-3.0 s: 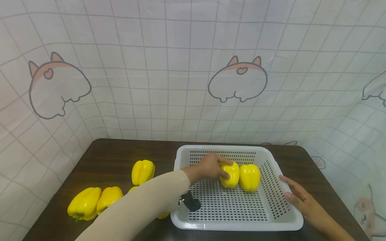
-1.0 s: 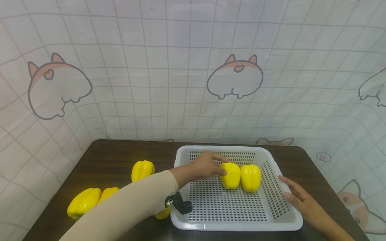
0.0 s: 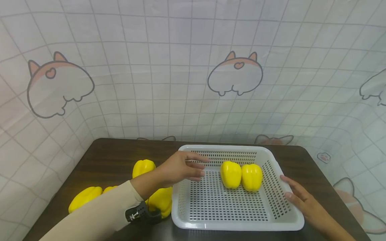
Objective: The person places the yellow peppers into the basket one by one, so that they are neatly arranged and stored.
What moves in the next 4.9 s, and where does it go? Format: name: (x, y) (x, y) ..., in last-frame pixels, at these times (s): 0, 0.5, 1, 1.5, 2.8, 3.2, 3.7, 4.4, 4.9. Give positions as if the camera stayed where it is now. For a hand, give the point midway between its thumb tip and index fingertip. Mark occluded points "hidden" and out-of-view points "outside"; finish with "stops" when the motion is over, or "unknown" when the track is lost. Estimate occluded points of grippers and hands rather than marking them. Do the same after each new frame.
yellow bell pepper: (144, 169) (144, 169) (144, 169) (144, 169) (144, 173) (145, 172) (149, 171) (152, 170) (154, 169)
left hand: (205, 166) (189, 163) (174, 161) (158, 160) (144, 163) (145, 165) (150, 164) (151, 164) (154, 165)

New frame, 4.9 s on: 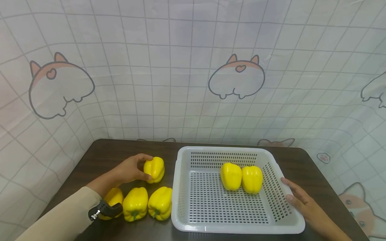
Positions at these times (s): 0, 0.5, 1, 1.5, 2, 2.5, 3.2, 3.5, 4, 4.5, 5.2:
yellow bell pepper: (154, 170) (152, 169) (152, 158) (159, 157) (168, 159) (177, 160) (187, 163) (192, 163) (199, 164) (203, 166) (207, 166)
left hand: (154, 166) (154, 165) (153, 156) (159, 154) (168, 156) (176, 158) (186, 160) (191, 161) (198, 162) (203, 164) (207, 164)

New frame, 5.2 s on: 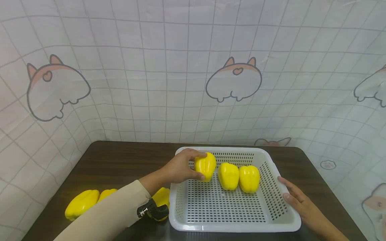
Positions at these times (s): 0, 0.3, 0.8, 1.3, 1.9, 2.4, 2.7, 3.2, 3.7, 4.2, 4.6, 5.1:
yellow bell pepper: (205, 167) (206, 167) (209, 164) (211, 164) (210, 168) (209, 177) stops
left hand: (205, 164) (206, 164) (209, 161) (210, 160) (210, 164) (209, 167) (209, 167) (208, 165) (204, 161) (195, 163) (182, 167) (163, 172)

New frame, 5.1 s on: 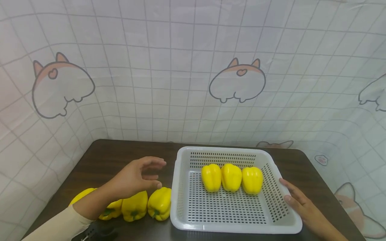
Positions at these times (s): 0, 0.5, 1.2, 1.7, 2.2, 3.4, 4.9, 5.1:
yellow bell pepper: (81, 197) (81, 197) (81, 197) (81, 197) (86, 204) (85, 200) (119, 175) (127, 176)
left hand: (165, 171) (142, 176) (113, 178) (97, 182) (90, 189) (88, 192) (118, 170) (125, 170)

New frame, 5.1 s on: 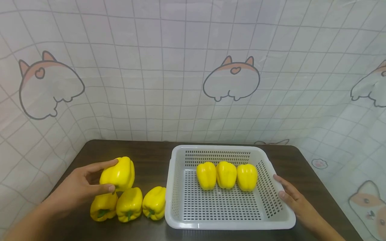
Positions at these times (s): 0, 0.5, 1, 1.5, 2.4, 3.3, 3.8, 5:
yellow bell pepper: (118, 175) (133, 176) (146, 177) (159, 182) (179, 187) (202, 193) (211, 194) (230, 196)
left hand: (119, 170) (134, 171) (148, 175) (161, 179) (181, 185) (204, 189) (213, 190) (231, 191)

